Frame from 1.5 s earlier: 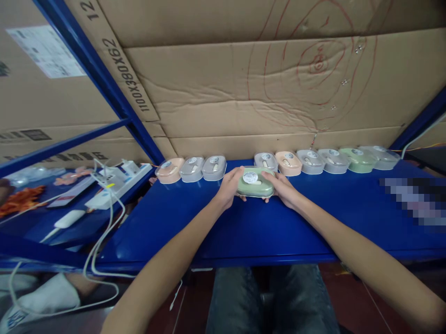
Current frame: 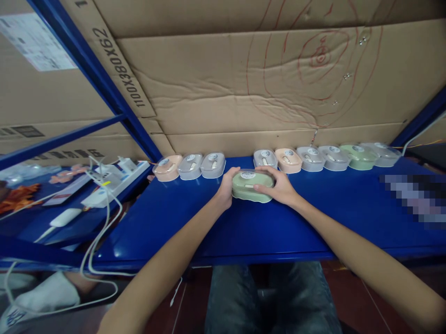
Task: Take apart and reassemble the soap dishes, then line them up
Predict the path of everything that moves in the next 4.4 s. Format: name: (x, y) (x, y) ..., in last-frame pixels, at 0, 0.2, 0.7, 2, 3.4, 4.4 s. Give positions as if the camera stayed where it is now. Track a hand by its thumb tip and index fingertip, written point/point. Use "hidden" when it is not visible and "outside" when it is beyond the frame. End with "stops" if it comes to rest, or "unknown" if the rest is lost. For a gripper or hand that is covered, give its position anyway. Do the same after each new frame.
green soap dish: (252, 185) (252, 186) (253, 185) (252, 183) (248, 182) (239, 175)
left hand: (241, 166)/(247, 173) (243, 169)/(246, 175) (247, 170)/(248, 174) (245, 166)/(246, 171) (236, 160)/(238, 169) (238, 168)/(225, 174)
right hand: (252, 188)/(254, 171) (251, 188)/(254, 172) (251, 192)/(254, 170) (260, 168)/(257, 172) (254, 179)/(254, 171) (265, 166)/(264, 170)

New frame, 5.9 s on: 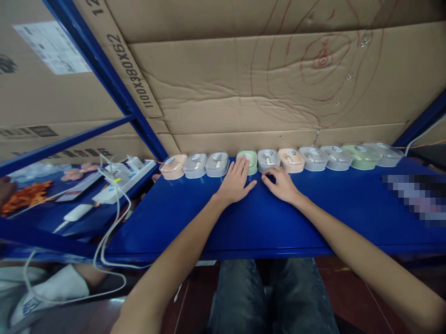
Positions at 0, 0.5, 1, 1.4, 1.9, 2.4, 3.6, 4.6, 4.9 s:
gray soap dish body: (217, 165) (222, 164) (226, 172) (248, 164) (268, 190) (262, 185) (265, 187) (264, 184) (280, 160)
clear soap dish lid: (217, 161) (221, 160) (225, 168) (247, 160) (265, 185) (263, 182) (309, 183) (315, 185) (315, 185)
left hand: (256, 181)/(251, 159) (233, 171)/(222, 162) (237, 182)/(227, 165) (249, 176)/(246, 152) (264, 205)/(269, 176) (263, 203)/(265, 172) (264, 207)/(266, 179) (265, 204)/(259, 169) (266, 208)/(262, 175)
right hand: (262, 176)/(261, 178) (262, 177)/(261, 178) (261, 177)/(261, 179) (265, 165)/(262, 169) (264, 167)/(260, 177) (260, 200)/(256, 173) (304, 194)/(300, 167) (263, 194)/(259, 176) (287, 156)/(275, 159)

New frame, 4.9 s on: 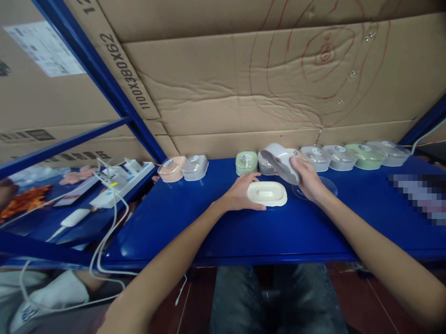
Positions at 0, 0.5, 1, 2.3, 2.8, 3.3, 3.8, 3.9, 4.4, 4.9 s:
gray soap dish body: (282, 163) (294, 156) (268, 178) (263, 191) (263, 193) (265, 194) (265, 194) (266, 193) stops
clear soap dish lid: (323, 187) (323, 187) (323, 187) (323, 187) (323, 187) (306, 185) (307, 184) (302, 178) (268, 188) (269, 189)
right hand: (289, 158)/(277, 160) (316, 142)/(286, 151) (270, 188)/(266, 173) (264, 207)/(257, 186) (263, 207)/(257, 188) (295, 197)/(292, 178) (306, 195)/(300, 173) (299, 191)/(294, 168) (270, 205)/(262, 179) (269, 206)/(261, 180)

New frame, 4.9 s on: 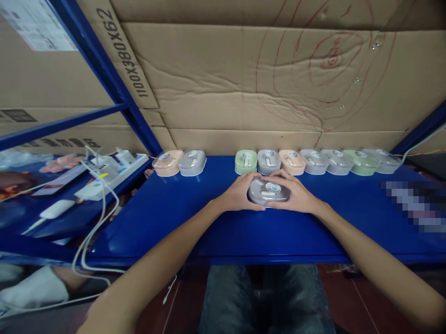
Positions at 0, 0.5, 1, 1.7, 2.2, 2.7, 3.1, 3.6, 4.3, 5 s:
gray soap dish body: (268, 194) (268, 195) (268, 195) (269, 194) (268, 194) (267, 194) (265, 195) (266, 195) (237, 192) (221, 173)
clear soap dish lid: (270, 188) (270, 189) (270, 189) (270, 189) (270, 189) (267, 190) (266, 190) (266, 191) (237, 186) (222, 169)
left hand: (266, 211)/(264, 178) (266, 211)/(265, 178) (266, 212)/(265, 178) (267, 212)/(267, 177) (267, 212)/(267, 179) (263, 214)/(270, 176) (262, 213)/(273, 180) (264, 212)/(273, 181) (237, 205)/(237, 179) (232, 174)/(215, 166)

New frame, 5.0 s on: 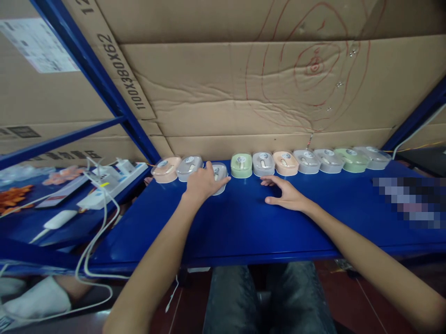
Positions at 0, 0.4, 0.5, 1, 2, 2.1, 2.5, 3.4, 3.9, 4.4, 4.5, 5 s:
gray soap dish body: (218, 177) (218, 176) (218, 176) (222, 169) stops
clear soap dish lid: (218, 173) (218, 172) (218, 171) (222, 164) stops
gray soap dish body: (188, 169) (188, 169) (188, 169) (188, 169) (184, 170) (185, 170) (187, 170) (194, 173) (197, 189) (228, 200) (235, 200) (257, 195)
clear soap dish lid: (188, 164) (188, 164) (188, 164) (188, 164) (186, 164) (186, 164) (188, 164) (194, 169) (199, 181) (231, 193) (237, 194) (257, 191)
left hand: (229, 177)/(212, 170) (220, 185)/(220, 169) (216, 187)/(220, 173) (219, 176)/(224, 167) (208, 167)/(206, 159) (205, 170)/(200, 161) (204, 171)/(198, 164) (206, 174)/(191, 164) (211, 181)/(194, 169) (233, 205)/(232, 180) (239, 208)/(244, 182) (257, 211)/(264, 179)
right hand: (263, 200)/(260, 179) (263, 199)/(259, 179) (263, 199)/(259, 179) (262, 199)/(258, 180) (262, 199)/(259, 181) (262, 198)/(259, 181) (262, 199)/(259, 181) (262, 198)/(259, 181) (261, 198)/(259, 181) (261, 198)/(258, 182) (260, 200)/(258, 182) (260, 210)/(257, 183)

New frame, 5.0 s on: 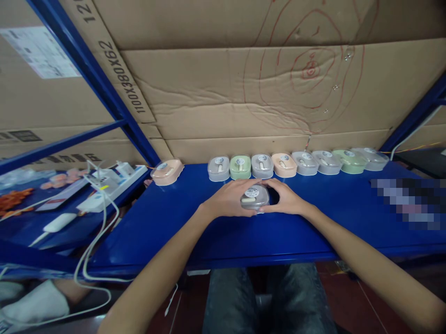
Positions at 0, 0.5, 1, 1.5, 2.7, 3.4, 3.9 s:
clear soap dish lid: (254, 193) (254, 194) (255, 193) (260, 186) (297, 187) (290, 187) (290, 186)
left hand: (256, 213)/(262, 181) (254, 215)/(260, 180) (257, 216)/(260, 177) (256, 217)/(256, 170) (255, 217)/(254, 191) (255, 216)/(255, 192) (257, 214)/(255, 184)
right hand: (258, 212)/(256, 185) (258, 211)/(256, 186) (260, 209)/(257, 184) (265, 196)/(264, 179) (307, 193)/(305, 177) (298, 198)/(295, 177) (295, 196)/(290, 175)

